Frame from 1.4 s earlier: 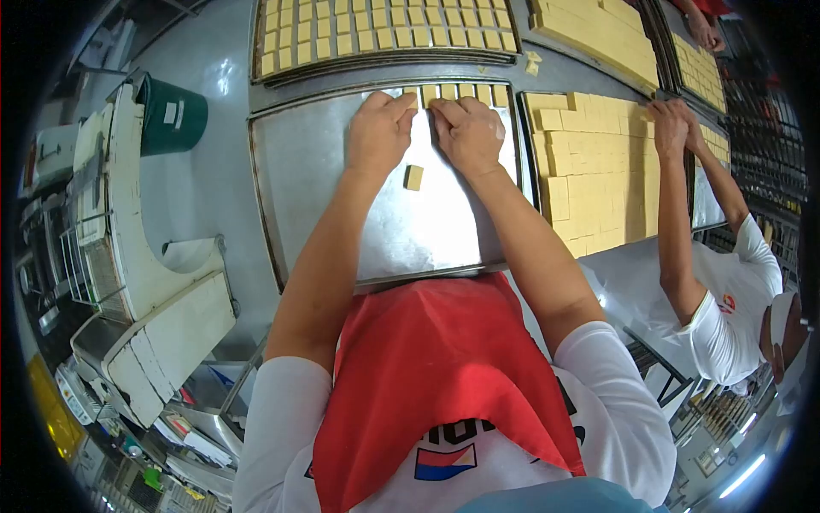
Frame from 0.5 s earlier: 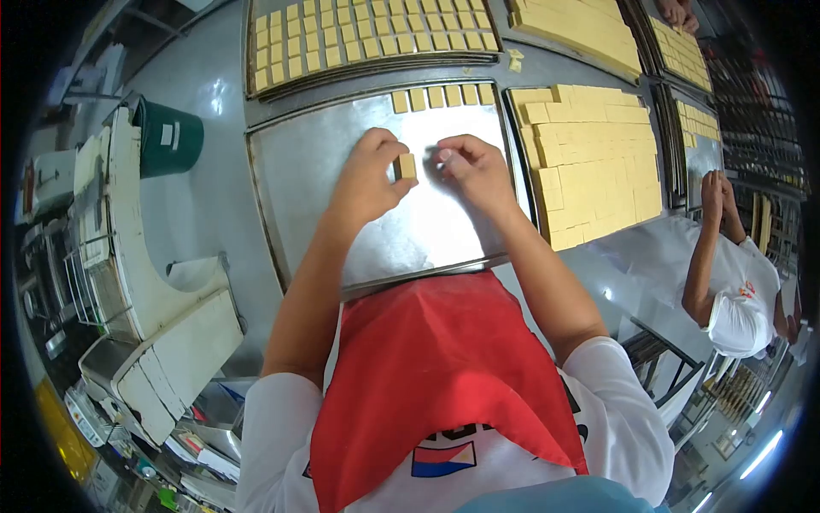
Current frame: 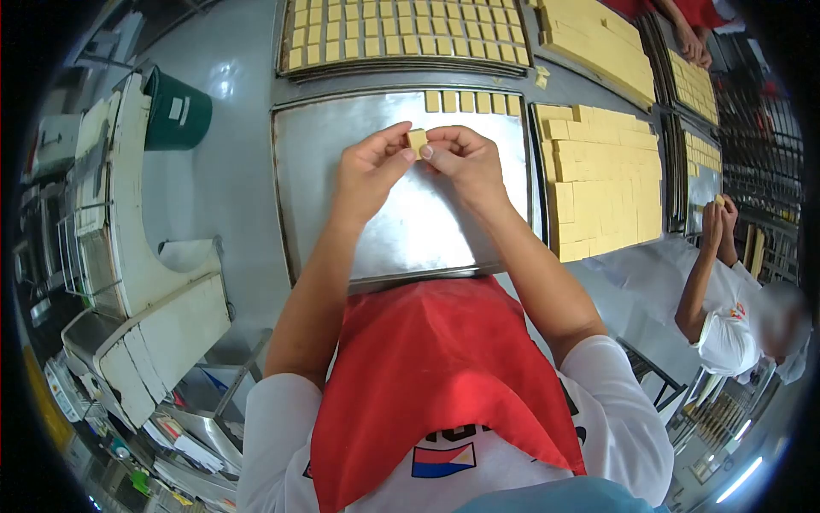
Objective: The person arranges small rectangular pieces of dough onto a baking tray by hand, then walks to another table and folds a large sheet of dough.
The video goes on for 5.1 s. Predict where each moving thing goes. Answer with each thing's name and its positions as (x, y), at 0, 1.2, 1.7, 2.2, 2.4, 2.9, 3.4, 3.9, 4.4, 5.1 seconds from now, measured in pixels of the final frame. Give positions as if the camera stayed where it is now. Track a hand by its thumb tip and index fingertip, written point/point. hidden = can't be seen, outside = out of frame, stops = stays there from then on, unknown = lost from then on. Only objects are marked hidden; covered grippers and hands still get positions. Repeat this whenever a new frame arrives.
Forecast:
small rectangular dough piece: (422, 142) (414, 105) stops
small rectangular dough piece: (414, 142) (396, 108) (396, 104) stops
pre-cut dough strip: hidden hidden hidden hidden hidden (604, 119) (610, 123) (615, 112) (433, 187) (423, 186)
left hand: (411, 154)/(411, 128) (396, 121)/(396, 105) (397, 118)/(396, 101) (395, 116)/(395, 97) (397, 120)/(392, 95) (554, 118)/(551, 96) (600, 124)/(593, 111) (602, 113)/(604, 101) (383, 187)/(388, 161) (357, 196)/(347, 158)
right hand: (424, 149)/(425, 139) (420, 120)/(417, 115) (418, 116)/(417, 111) (438, 121)/(441, 111) (557, 124)/(559, 113) (616, 126)/(609, 108) (610, 129)/(600, 108) (622, 125)/(620, 112) (436, 185)/(433, 167) (359, 188)/(360, 179)

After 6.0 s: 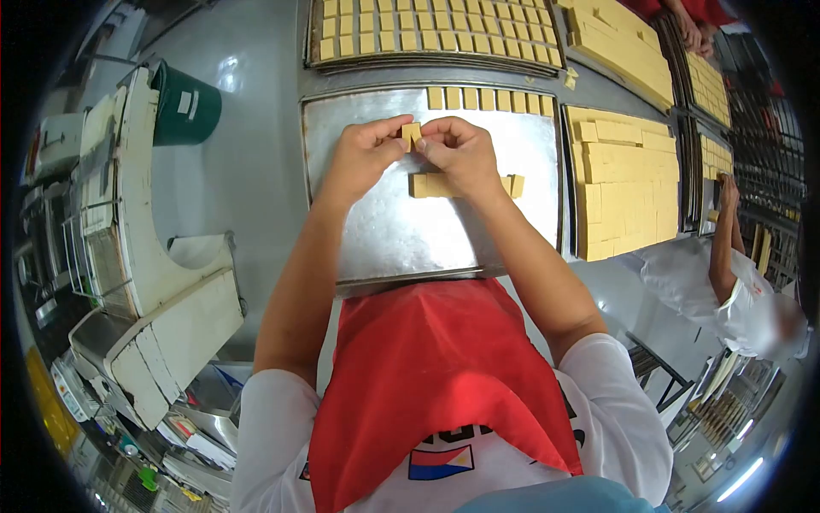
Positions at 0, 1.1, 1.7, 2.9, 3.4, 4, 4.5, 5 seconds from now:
small rectangular dough piece: (416, 135) (415, 98) stops
small rectangular dough piece: (406, 136) (396, 101) stops
small rectangular dough piece: hidden hidden hidden (383, 144) (381, 128) (378, 102) stops
small rectangular dough piece: hidden hidden hidden (374, 145) (363, 130) (359, 106) stops
left hand: (405, 143)/(409, 118) (397, 115)/(397, 99) (399, 129)/(392, 104) (368, 157)/(370, 131) (358, 142)/(356, 117) (357, 119)/(358, 105) (357, 117)/(358, 103) (418, 203)/(419, 167)
right hand: (420, 143)/(424, 135) (420, 113)/(418, 110) (429, 165)/(429, 148) (383, 155)/(387, 142) (382, 142)/(385, 130) (379, 118)/(380, 115) (379, 114)/(381, 112) (449, 204)/(448, 171)

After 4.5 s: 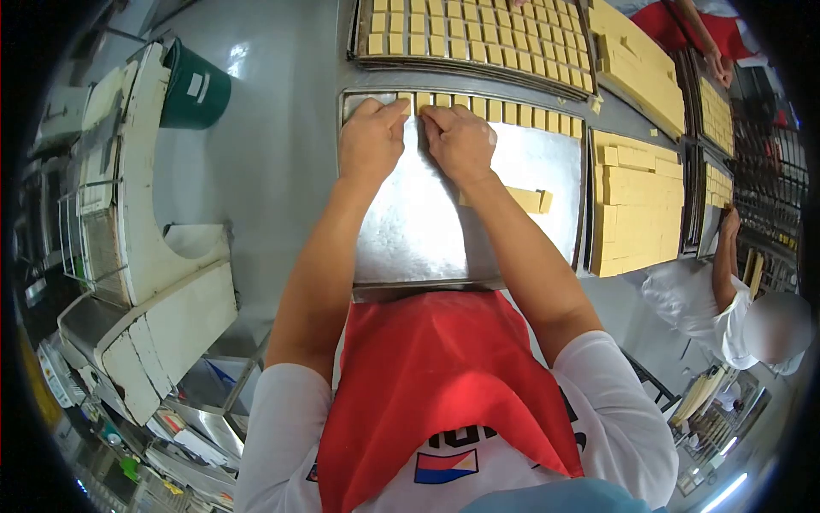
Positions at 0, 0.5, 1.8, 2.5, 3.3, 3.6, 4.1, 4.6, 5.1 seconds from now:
small rectangular dough piece: hidden hidden (393, 158) (387, 131) (385, 101) stops
small rectangular dough piece: hidden hidden (385, 159) (364, 138) (367, 103) stops
left hand: (403, 117)/(405, 103) (457, 210)/(461, 175) (378, 166)/(381, 142) (361, 159)/(362, 138) (362, 119)/(365, 105) (368, 128)/(370, 112) (542, 219)/(548, 187) (538, 217)/(543, 193) (571, 219)/(579, 188)
right hand: (426, 117)/(427, 115) (485, 213)/(487, 182) (396, 164)/(397, 155) (392, 149)/(392, 141) (390, 119)/(386, 112) (449, 148)/(450, 134) (577, 226)/(585, 199) (564, 228)/(574, 197) (586, 210)/(577, 203)

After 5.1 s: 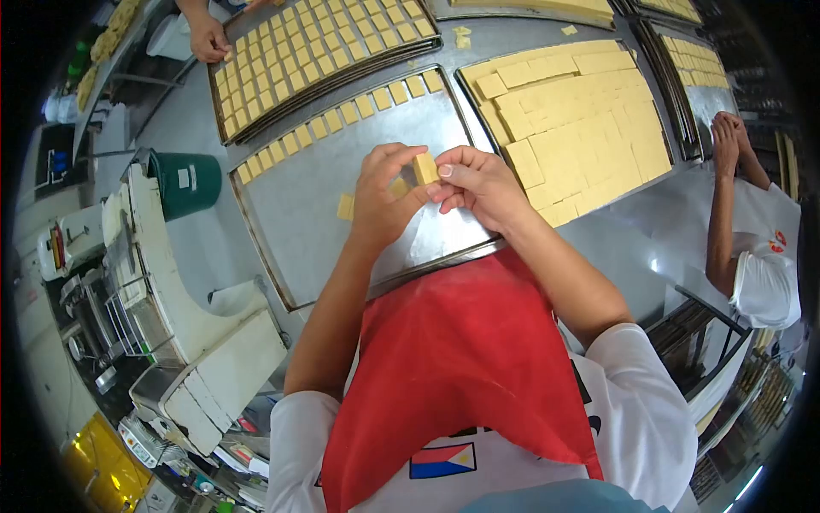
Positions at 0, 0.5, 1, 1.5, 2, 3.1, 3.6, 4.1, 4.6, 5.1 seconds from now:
small rectangular dough piece: (428, 167) (448, 119) (443, 105) stops
small rectangular dough piece: (420, 171) (423, 142) (426, 112) stops
small rectangular dough piece: hidden hidden hidden hidden hidden hidden (403, 171) (411, 156) (414, 131) (407, 113)
small rectangular dough piece: hidden hidden hidden hidden hidden hidden (397, 174) (404, 158) (390, 137) (392, 123)
left hand: (431, 187)/(420, 152) (431, 156)/(420, 131) (431, 128)/(427, 108) (430, 122)/(427, 106) (428, 122)/(425, 106) (412, 199)/(392, 185) (409, 192)/(394, 155) (400, 171)/(402, 144) (390, 146)/(382, 120) (396, 134)/(390, 117)
right hand: (444, 170)/(433, 166) (459, 135)/(455, 130) (457, 117)/(450, 113) (454, 114)/(449, 109) (451, 106)/(444, 97) (458, 107)/(452, 86) (413, 172)/(417, 176) (414, 165)/(416, 153) (423, 146)/(423, 133) (421, 123)/(414, 119)

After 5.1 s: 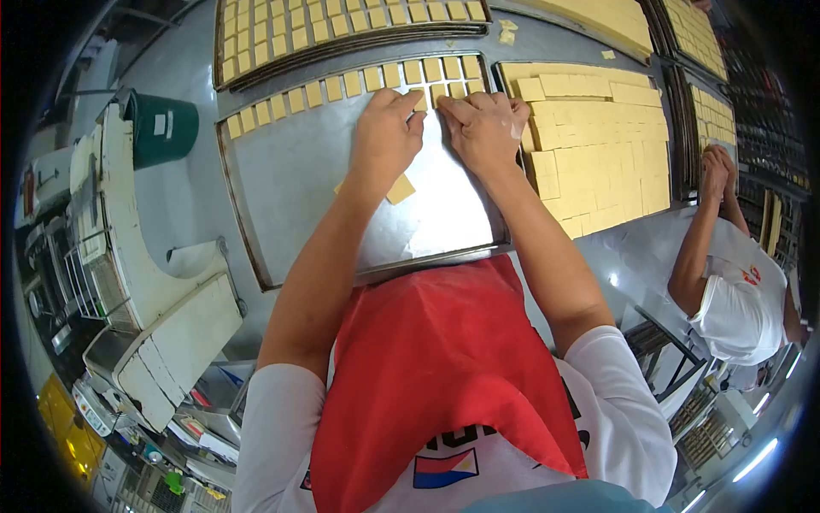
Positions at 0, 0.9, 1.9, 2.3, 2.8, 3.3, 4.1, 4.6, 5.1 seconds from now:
small rectangular dough piece: hidden hidden (390, 147) (393, 136) (397, 104) (396, 102) (410, 125) (394, 102) (394, 102)
small rectangular dough piece: hidden hidden (382, 148) (382, 138) (375, 111) (379, 116) (378, 120) (372, 122) (376, 108)
left hand: (422, 115)/(420, 94) (416, 170)/(396, 147) (379, 161)/(377, 130) (376, 147)/(383, 120) (376, 127)/(378, 105) (381, 130)/(368, 103) (381, 149)/(370, 118) (375, 136)/(374, 115) (378, 123)/(379, 106)
right hand: (451, 109)/(445, 102) (468, 119)/(467, 101) (393, 156)/(395, 138) (396, 145)/(397, 133) (406, 121)/(404, 113) (408, 121)/(404, 114) (415, 110)/(411, 121) (405, 125)/(404, 113) (406, 118)/(402, 107)

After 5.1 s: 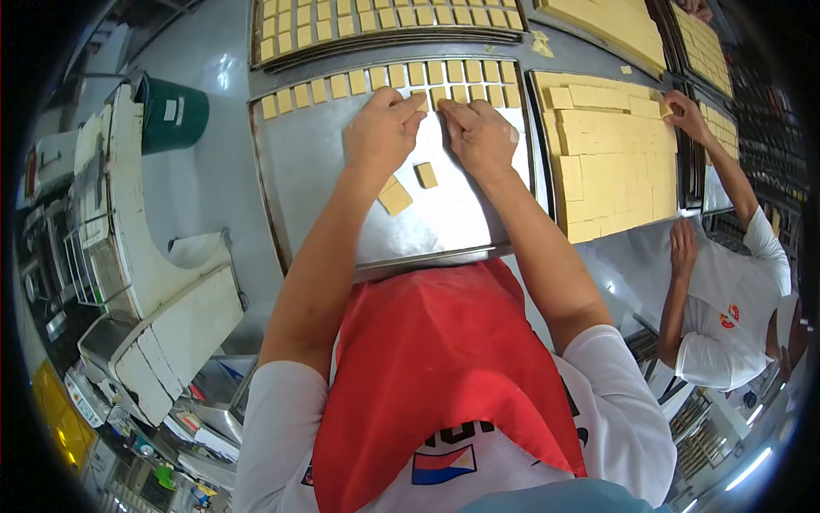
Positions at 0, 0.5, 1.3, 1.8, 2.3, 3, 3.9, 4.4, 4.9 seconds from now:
pre-cut dough strip: (393, 195) (393, 195) (393, 195) (393, 195) (393, 195) (393, 195) (393, 195) (393, 195) (363, 197)
small rectangular dough piece: (427, 176) (427, 176) (429, 177) (414, 144) (401, 141) (400, 129) (399, 101) stops
small rectangular dough piece: hidden hidden hidden (406, 146) (392, 143) (373, 128) (379, 106) stops
left hand: (421, 116)/(423, 100) (421, 117)/(422, 100) (434, 191)/(426, 162) (422, 170)/(408, 126) (388, 157)/(392, 121) (369, 144)/(373, 110) (386, 122)/(385, 103) (384, 136)/(382, 112) (368, 212)/(360, 185)
right hand: (448, 114)/(445, 103) (457, 109)/(455, 97) (468, 103)/(466, 91) (423, 147)/(426, 150) (404, 152)/(409, 136) (409, 148)/(409, 137) (407, 119)/(406, 113) (409, 123)/(412, 108) (432, 153)/(434, 129)

